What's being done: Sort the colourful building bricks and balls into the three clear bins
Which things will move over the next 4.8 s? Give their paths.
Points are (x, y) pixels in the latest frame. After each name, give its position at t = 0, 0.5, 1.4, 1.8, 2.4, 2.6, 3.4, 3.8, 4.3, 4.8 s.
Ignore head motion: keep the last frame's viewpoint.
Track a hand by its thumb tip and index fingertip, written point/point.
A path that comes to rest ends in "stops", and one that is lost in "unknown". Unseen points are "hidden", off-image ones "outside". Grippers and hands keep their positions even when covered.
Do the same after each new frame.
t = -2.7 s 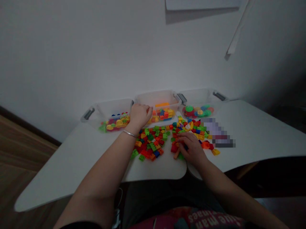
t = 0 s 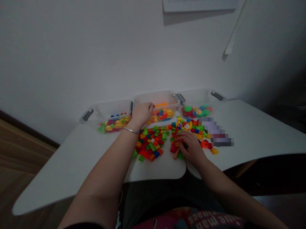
small yellow-orange brick: hidden hidden hidden hidden (142, 107) (146, 100) hidden hidden hidden hidden
left hand: (153, 105)/(153, 108) (155, 106)/(153, 108) (142, 142)/(144, 135) (143, 136)/(143, 135) (143, 109)/(149, 104) (150, 106)/(154, 102) (156, 114)/(158, 104) (149, 124)/(152, 120) (145, 140)/(150, 135) (148, 132)/(149, 128)

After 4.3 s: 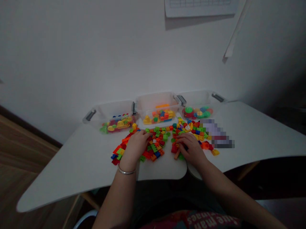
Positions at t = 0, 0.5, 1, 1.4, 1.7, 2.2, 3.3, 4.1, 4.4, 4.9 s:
small red brick: hidden (144, 131) (145, 107) (150, 106) hidden hidden hidden hidden hidden hidden
small lime brick: hidden hidden hidden hidden hidden hidden hidden (147, 106) (148, 109) (150, 114)
left hand: (146, 140)/(152, 135) (150, 132)/(151, 128) (145, 109)/(147, 104) (150, 108)/(152, 103) (154, 114)/(152, 109) (146, 115)/(149, 110) (148, 132)/(152, 127) (147, 104)/(152, 103) (152, 108)/(152, 112) (152, 109)/(156, 109)

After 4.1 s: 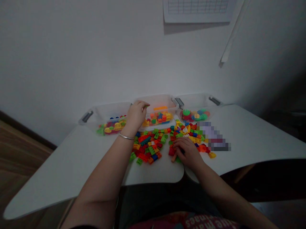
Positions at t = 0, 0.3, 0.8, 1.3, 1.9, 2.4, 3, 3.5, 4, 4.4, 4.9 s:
long teal brick: (145, 141) (145, 141) (145, 141) hidden hidden hidden hidden hidden hidden hidden (148, 131)
small lime brick: (144, 109) (145, 112) (147, 117) (149, 121) stops
left hand: (145, 107)/(150, 106) (149, 111)/(149, 114) (149, 111)/(153, 111) (144, 128)/(145, 127) (145, 141)/(144, 136) (146, 141)/(143, 137) (144, 138)/(144, 137) (147, 137)/(148, 136) (146, 137)/(148, 135) (147, 138)/(148, 135) (149, 130)/(145, 123)

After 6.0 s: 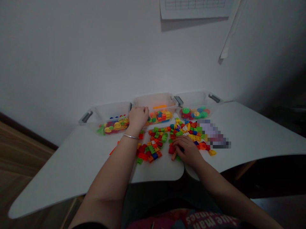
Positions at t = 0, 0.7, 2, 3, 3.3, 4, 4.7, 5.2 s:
left hand: (147, 108)/(146, 112) (139, 130)/(136, 123) (151, 148)/(147, 133) (174, 153)/(177, 149) (165, 138)/(166, 134) (120, 114)/(121, 111) (125, 116)/(123, 111) (165, 145)/(167, 139)
right hand: (176, 146)/(173, 148) (176, 146)/(173, 147) (169, 152)/(167, 143) (181, 143)/(175, 137) (181, 144)/(175, 138) (181, 146)/(175, 142) (174, 149)/(168, 142) (171, 151)/(167, 139)

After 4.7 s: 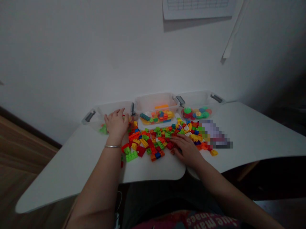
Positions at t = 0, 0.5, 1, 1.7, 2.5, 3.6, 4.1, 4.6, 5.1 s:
left hand: (127, 115)/(125, 111) (166, 144)/(169, 138) (171, 144)/(171, 139) (172, 142)/(172, 139) (168, 138)/(168, 138) (116, 117)/(115, 120) (124, 117)/(121, 109) (170, 145)/(172, 142) (169, 143)/(169, 143)

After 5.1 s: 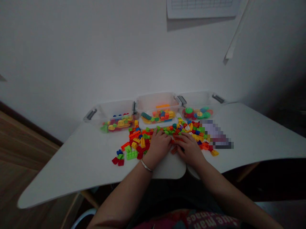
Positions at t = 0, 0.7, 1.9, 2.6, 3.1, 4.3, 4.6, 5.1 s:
left hand: (171, 143)/(171, 142) (173, 142)/(173, 139) (118, 114)/(122, 113) (125, 117)/(122, 110) (169, 143)/(170, 133) (171, 138)/(171, 138) (171, 140)/(170, 132) (170, 140)/(170, 137)

